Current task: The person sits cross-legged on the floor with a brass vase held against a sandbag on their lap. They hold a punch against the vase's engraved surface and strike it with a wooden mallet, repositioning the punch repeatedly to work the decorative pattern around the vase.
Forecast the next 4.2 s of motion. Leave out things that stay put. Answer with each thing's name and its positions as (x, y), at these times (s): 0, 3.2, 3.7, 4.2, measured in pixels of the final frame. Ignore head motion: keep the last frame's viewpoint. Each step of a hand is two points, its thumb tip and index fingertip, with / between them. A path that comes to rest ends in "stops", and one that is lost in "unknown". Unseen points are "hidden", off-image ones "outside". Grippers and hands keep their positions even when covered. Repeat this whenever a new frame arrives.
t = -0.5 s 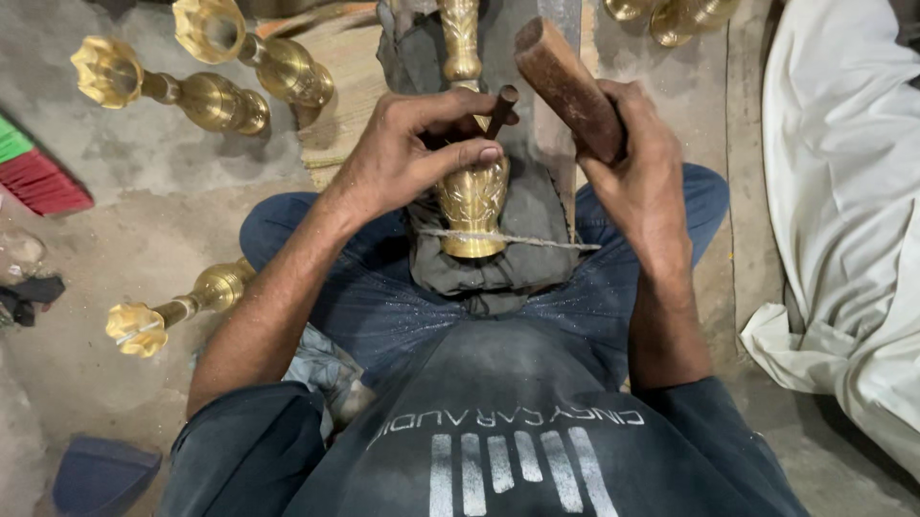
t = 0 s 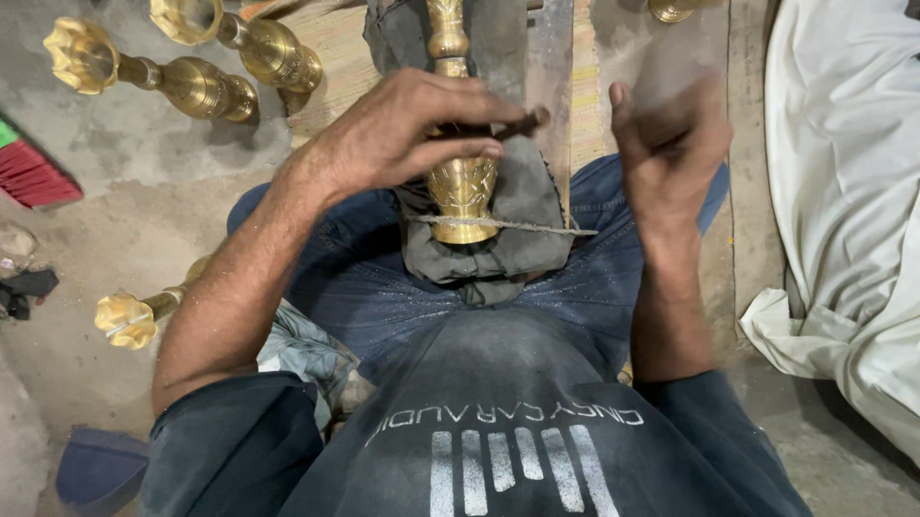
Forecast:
dark metal punch: (515, 128) (436, 121) (463, 95) (487, 97)
wooden block mallet: (670, 89) hidden (591, 9) (617, 34)
left hand: (496, 155)/(521, 111) (452, 131)/(426, 114) (476, 126)/(456, 89) (485, 135)/(477, 96)

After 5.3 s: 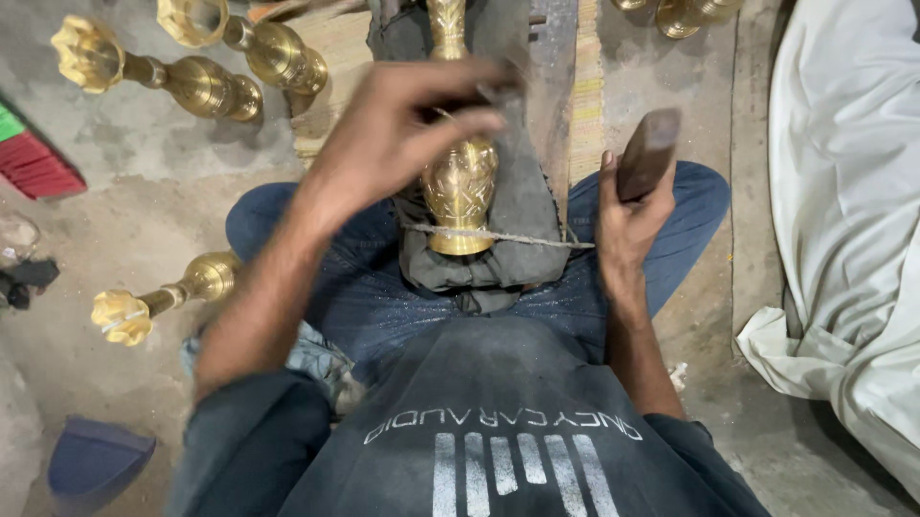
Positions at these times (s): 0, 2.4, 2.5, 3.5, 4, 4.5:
dark metal punch: (492, 86) (465, 84) (465, 82) (463, 82) (466, 85) (468, 87)
wooden block mallet: (647, 158) (525, 14) (518, 19) (517, 19) (517, 19) (576, 16)
left hand: (487, 129)/(502, 88) (481, 111)/(464, 85) (480, 109)/(465, 79) stops
right hand: (606, 152)/(635, 145) (562, 42)/(560, 21) (564, 37)/(567, 17) unknown

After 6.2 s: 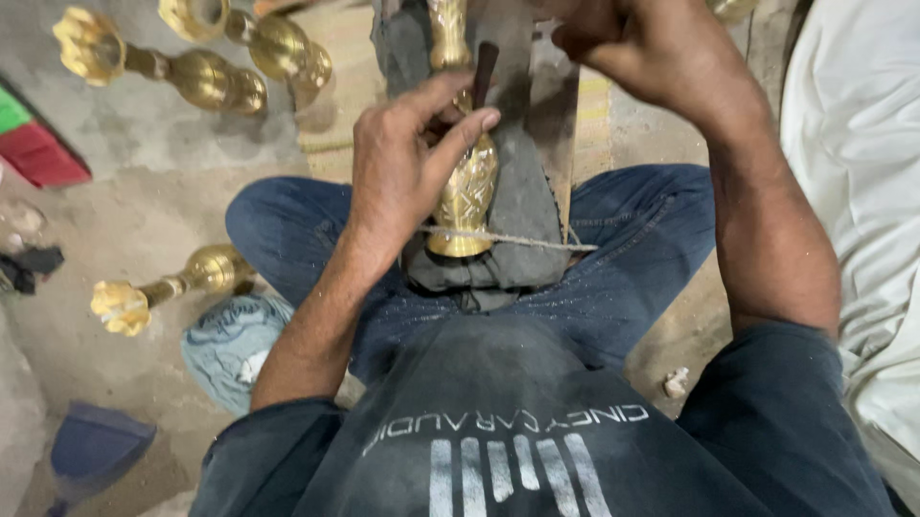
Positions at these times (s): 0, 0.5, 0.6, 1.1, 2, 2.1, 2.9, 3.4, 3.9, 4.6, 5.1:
wooden block mallet: (572, 14) (596, 9) (533, 15) (586, 13) (601, 13) (536, 16) (532, 14) (589, 8) (528, 14) (588, 12) (529, 17)

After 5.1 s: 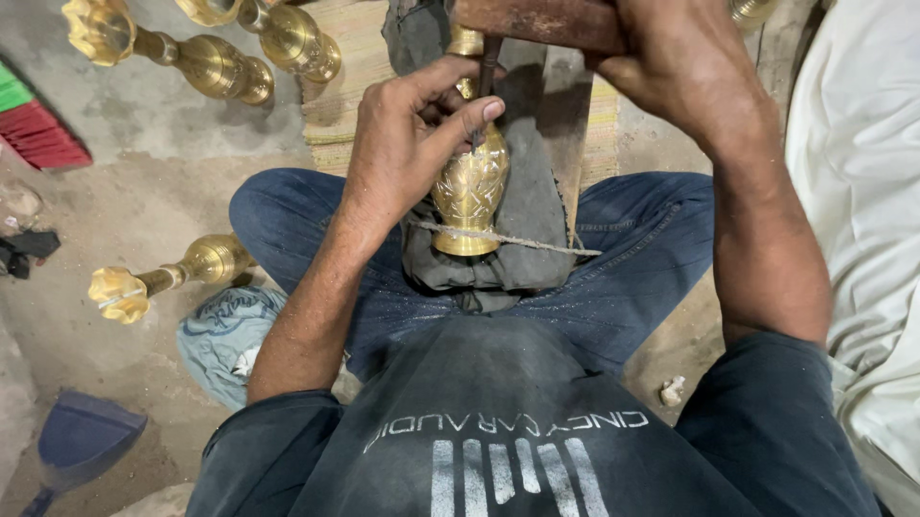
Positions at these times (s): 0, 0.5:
wooden block mallet: (546, 19) (616, 14)

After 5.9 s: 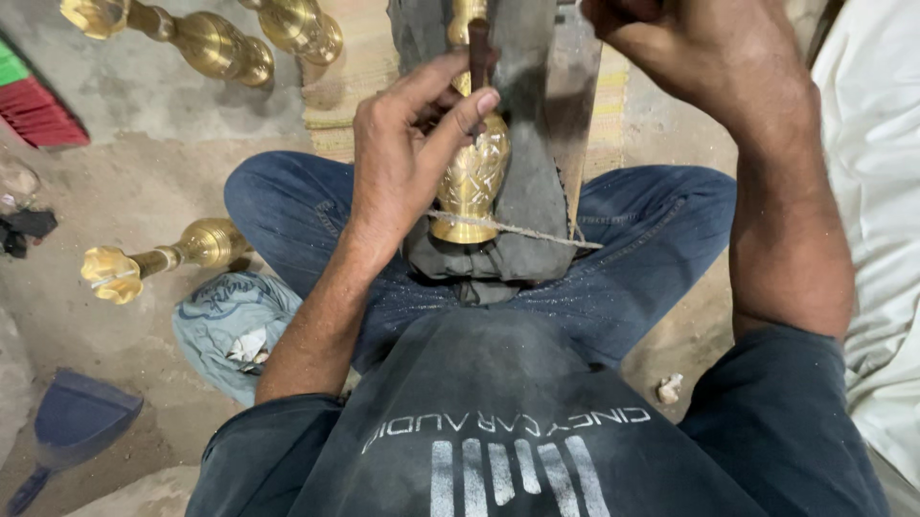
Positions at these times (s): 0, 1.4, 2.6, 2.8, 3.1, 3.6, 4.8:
dark metal punch: (477, 75) (486, 102) (482, 106) (483, 106) (478, 111) (506, 83) (516, 94)
wooden block mallet: (621, 10) (587, 22) (592, 23) (622, 27) (573, 61) (607, 51) (660, 51)
left hand: (490, 101)/(481, 60) (497, 135)/(481, 96) (486, 136)/(482, 101) (483, 134)/(482, 102) (481, 127)/(479, 82) (501, 124)/(503, 83) (509, 131)/(515, 90)
right hand: (616, 30)/(632, 12) (657, 47)/(652, 12) (647, 57)/(644, 18) (638, 70)/(649, 14) (639, 70)/(657, 31) (607, 92)/(631, 59) (643, 93)/(663, 56)

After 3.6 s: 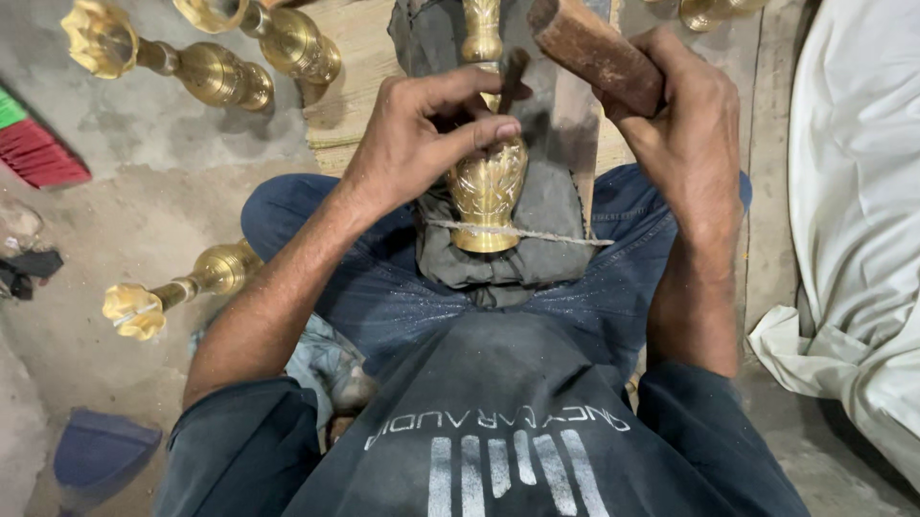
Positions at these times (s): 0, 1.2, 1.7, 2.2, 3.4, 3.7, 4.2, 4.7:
wooden block mallet: (604, 55) (657, 52) (604, 58) (650, 42) (590, 30) (578, 33) (627, 23) (624, 26)
right hand: (606, 94)/(629, 61) (643, 93)/(661, 56) (652, 88)/(671, 49) (625, 78)/(640, 45) (620, 49)/(639, 27) (622, 45)/(660, 47) (623, 59)/(634, 32) (609, 44)/(647, 36)

